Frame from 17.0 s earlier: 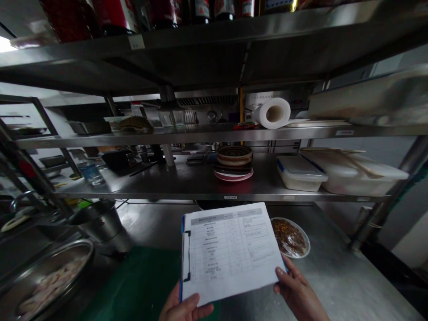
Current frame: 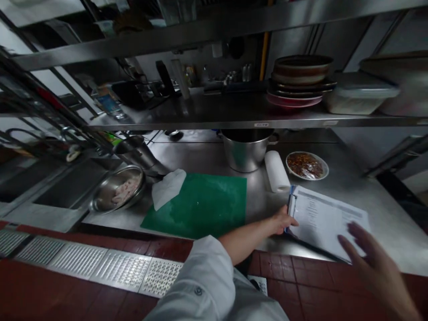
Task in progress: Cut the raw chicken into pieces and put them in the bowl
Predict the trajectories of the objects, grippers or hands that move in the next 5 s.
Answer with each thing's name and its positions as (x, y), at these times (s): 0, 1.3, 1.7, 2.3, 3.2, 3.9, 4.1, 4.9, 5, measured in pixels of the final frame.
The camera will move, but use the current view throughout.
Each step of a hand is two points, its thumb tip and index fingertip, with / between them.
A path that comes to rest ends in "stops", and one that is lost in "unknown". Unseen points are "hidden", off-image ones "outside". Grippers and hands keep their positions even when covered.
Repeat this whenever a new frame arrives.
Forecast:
left hand: (299, 228)/(295, 214) (310, 225)/(299, 217) (307, 225)/(301, 218) stops
right hand: (339, 243)/(347, 227) (374, 237)/(371, 236) (376, 235)/(372, 241) (376, 237)/(374, 241) stops

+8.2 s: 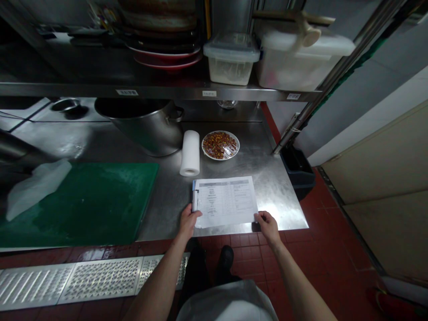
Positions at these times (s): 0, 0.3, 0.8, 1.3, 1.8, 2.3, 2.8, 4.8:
left hand: (201, 214)/(200, 205) (201, 214)/(200, 206) (201, 214)/(200, 205) (201, 214)/(200, 205) (201, 214)/(200, 205) (201, 214)/(200, 205) (201, 214)/(200, 206) (196, 239)/(192, 232)
right hand: (256, 213)/(257, 217) (256, 214)/(257, 218) (256, 213)/(257, 218) (256, 213)/(257, 218) (256, 213)/(257, 217) (256, 214)/(256, 217) (256, 213)/(257, 218) (181, 230)/(191, 234)

